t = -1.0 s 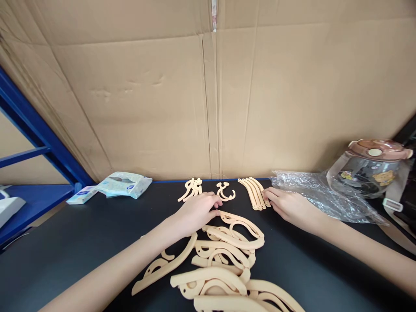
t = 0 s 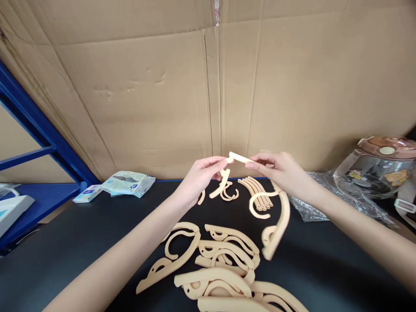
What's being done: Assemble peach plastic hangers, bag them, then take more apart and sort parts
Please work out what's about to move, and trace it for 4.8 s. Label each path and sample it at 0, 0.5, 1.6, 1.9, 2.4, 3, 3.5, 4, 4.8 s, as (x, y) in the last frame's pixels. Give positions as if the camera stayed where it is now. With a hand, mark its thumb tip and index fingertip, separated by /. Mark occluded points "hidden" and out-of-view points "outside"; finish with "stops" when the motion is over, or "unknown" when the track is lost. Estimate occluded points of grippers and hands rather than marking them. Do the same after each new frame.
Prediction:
peach folding hanger: (272, 195) (304, 230) (283, 195) (234, 177) (230, 192) (221, 197) (219, 187) (220, 186) (237, 171)
small peach hanger clip: hidden (242, 194) (189, 190) hidden hidden hidden hidden hidden hidden
long peach hanger arm: hidden hidden hidden hidden hidden hidden (264, 180) (268, 188) (269, 192)
left hand: (232, 162)/(236, 168) (246, 180)/(246, 196) (203, 171)/(199, 174) (227, 162)/(240, 177) (248, 187)/(238, 200) (237, 191)/(231, 201) (233, 177)/(213, 183) (222, 169)/(221, 175) (238, 172)/(235, 183)
right hand: (246, 165)/(245, 169) (258, 174)/(251, 177) (271, 149)/(268, 143) (265, 149)/(270, 148) (252, 176)/(243, 177) (244, 185)/(240, 191) (257, 183)/(261, 179) (259, 173)/(259, 175) (253, 169)/(247, 168)

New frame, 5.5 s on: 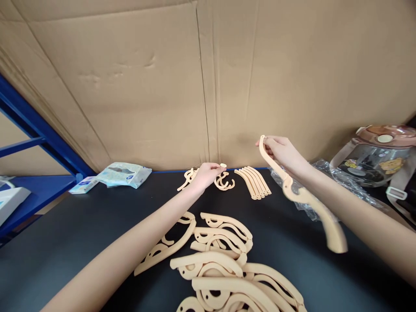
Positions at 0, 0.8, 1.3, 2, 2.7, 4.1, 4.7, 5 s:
peach folding hanger: (296, 191) (229, 161) (238, 173) hidden hidden hidden hidden hidden
peach folding hanger: (170, 244) (170, 244) (170, 244) (170, 244) (170, 244) (199, 205) (216, 208) (215, 207)
long peach hanger arm: hidden hidden hidden (264, 169) (266, 177) (267, 179) hidden hidden
left hand: (226, 166)/(226, 170) (228, 153)/(227, 167) (235, 159)/(234, 174) (201, 168)/(197, 174) (182, 215)/(190, 198) (188, 176)/(185, 179) (213, 174)/(211, 178) (211, 174)/(210, 178)
right hand: (262, 141)/(259, 148) (241, 163)/(244, 164) (239, 166)/(241, 176) (253, 164)/(259, 166) (256, 171)/(260, 170) (273, 186)/(267, 186) (248, 194)/(241, 178) (243, 201)/(238, 184)

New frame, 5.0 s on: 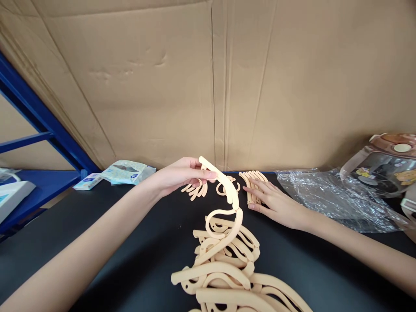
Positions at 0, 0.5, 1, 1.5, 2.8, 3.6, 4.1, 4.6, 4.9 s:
peach folding hanger: (224, 212) (247, 184) (285, 206) (303, 217) (220, 171) (212, 183) (208, 175) (210, 178) (227, 176)
long peach hanger arm: hidden hidden hidden hidden hidden (266, 165) (273, 184) (271, 184) hidden
left hand: (220, 177)/(218, 181) (230, 151)/(228, 159) (241, 159)/(238, 178) (240, 175)/(237, 190) (228, 166)/(230, 175) (235, 180)/(223, 188) (224, 160)/(208, 168) (210, 151)/(210, 160) (223, 149)/(236, 154)
right hand: (249, 205)/(243, 187) (240, 156)/(235, 155) (254, 161)/(249, 168) (245, 172)/(246, 178) (249, 162)/(251, 163) (264, 163)/(266, 164) (264, 178)/(267, 172) (263, 178)/(265, 177) (240, 165)/(238, 180)

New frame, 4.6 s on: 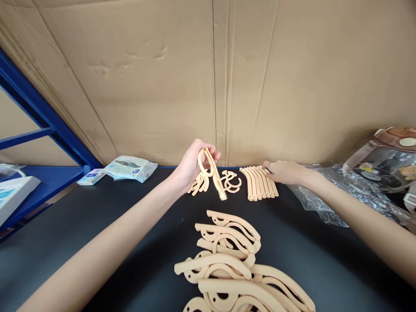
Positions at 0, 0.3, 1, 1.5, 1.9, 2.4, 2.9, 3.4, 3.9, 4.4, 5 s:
peach folding hanger: (212, 172) (228, 170) (241, 167) (286, 198) (302, 191) (251, 147) (236, 164) hidden hidden hidden hidden
peach folding hanger: (235, 224) (235, 224) (235, 224) (235, 224) (235, 224) (235, 224) (235, 224) (235, 224) (235, 224) (235, 224) (241, 215)
small peach hanger clip: hidden hidden hidden hidden hidden hidden hidden (214, 177) (192, 184) (191, 182) hidden
long peach hanger arm: hidden hidden hidden hidden hidden hidden hidden (262, 166) (256, 172) (258, 179) hidden
left hand: (211, 146)/(211, 155) (224, 144)/(238, 148) (239, 156)/(227, 171) (238, 166)/(237, 179) (232, 164)/(228, 170) (239, 158)/(240, 170) (236, 161)/(238, 172) (220, 166)/(217, 178) (196, 177)/(190, 174) (208, 219)/(214, 213) (227, 190)/(228, 190)
right hand: (264, 173)/(266, 172) (241, 160)/(239, 175) (258, 161)/(249, 167) (256, 171)/(249, 176) (262, 147)/(257, 155) (270, 138)/(280, 132) (246, 162)/(248, 161) (253, 152)/(252, 162) (251, 173)/(250, 178) (257, 185)/(252, 191) (242, 191)/(239, 189)

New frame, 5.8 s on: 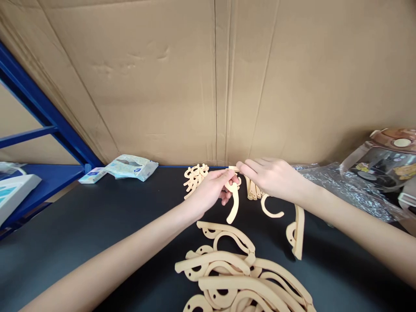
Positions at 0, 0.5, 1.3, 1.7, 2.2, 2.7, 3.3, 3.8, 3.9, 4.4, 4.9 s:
peach folding hanger: (276, 198) (299, 193) (232, 159) (231, 163) (232, 169) (227, 182) (241, 191) (251, 193) (252, 193) (249, 192) (249, 187)
long peach hanger arm: hidden hidden hidden hidden hidden hidden (265, 168) (268, 175) (268, 176) (271, 178) (271, 179)
left hand: (236, 170)/(237, 185) (229, 168)/(231, 183) (232, 164)/(241, 156) (229, 168)/(236, 161) (229, 177)/(238, 165) (241, 168)/(244, 181) (248, 199)/(244, 194) (254, 198)/(253, 189) (252, 198)/(253, 190) (254, 200)/(249, 188) (257, 196)/(251, 184)
right hand: (254, 169)/(243, 171) (251, 166)/(255, 175) (261, 150)/(267, 147) (267, 154)/(256, 150) (252, 161)/(267, 161) (258, 172)/(248, 174) (259, 161)/(260, 165) (255, 169)/(259, 164) (254, 169)/(257, 165) (266, 164)/(265, 167) (272, 177)/(271, 172)

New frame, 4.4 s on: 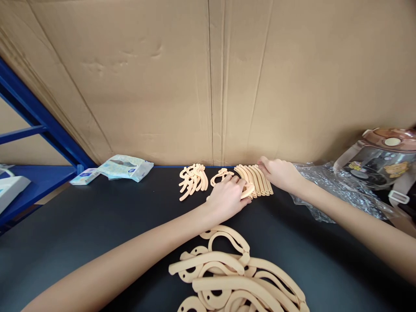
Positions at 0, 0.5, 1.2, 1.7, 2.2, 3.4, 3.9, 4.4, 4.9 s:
peach folding hanger: (244, 192) (244, 187) (233, 152) (244, 166) (283, 195) (237, 146) (238, 163) (242, 169) hidden
peach hanger hook: hidden hidden hidden hidden (249, 207) (226, 183) stops
left hand: (249, 199)/(244, 187) (252, 196)/(246, 184) (227, 149)/(224, 164) (234, 162)/(230, 174) (262, 191)/(254, 206) (229, 155)/(233, 156) (234, 157)/(238, 173) (235, 168)/(233, 182) (197, 162)/(194, 170)
right hand: (261, 164)/(261, 166) (268, 176)/(266, 172) (247, 153)/(246, 149) (244, 161)/(246, 161) (248, 171)/(244, 174) (259, 149)/(261, 141) (244, 162)/(250, 168) (242, 163)/(249, 180) (271, 136)/(264, 142)

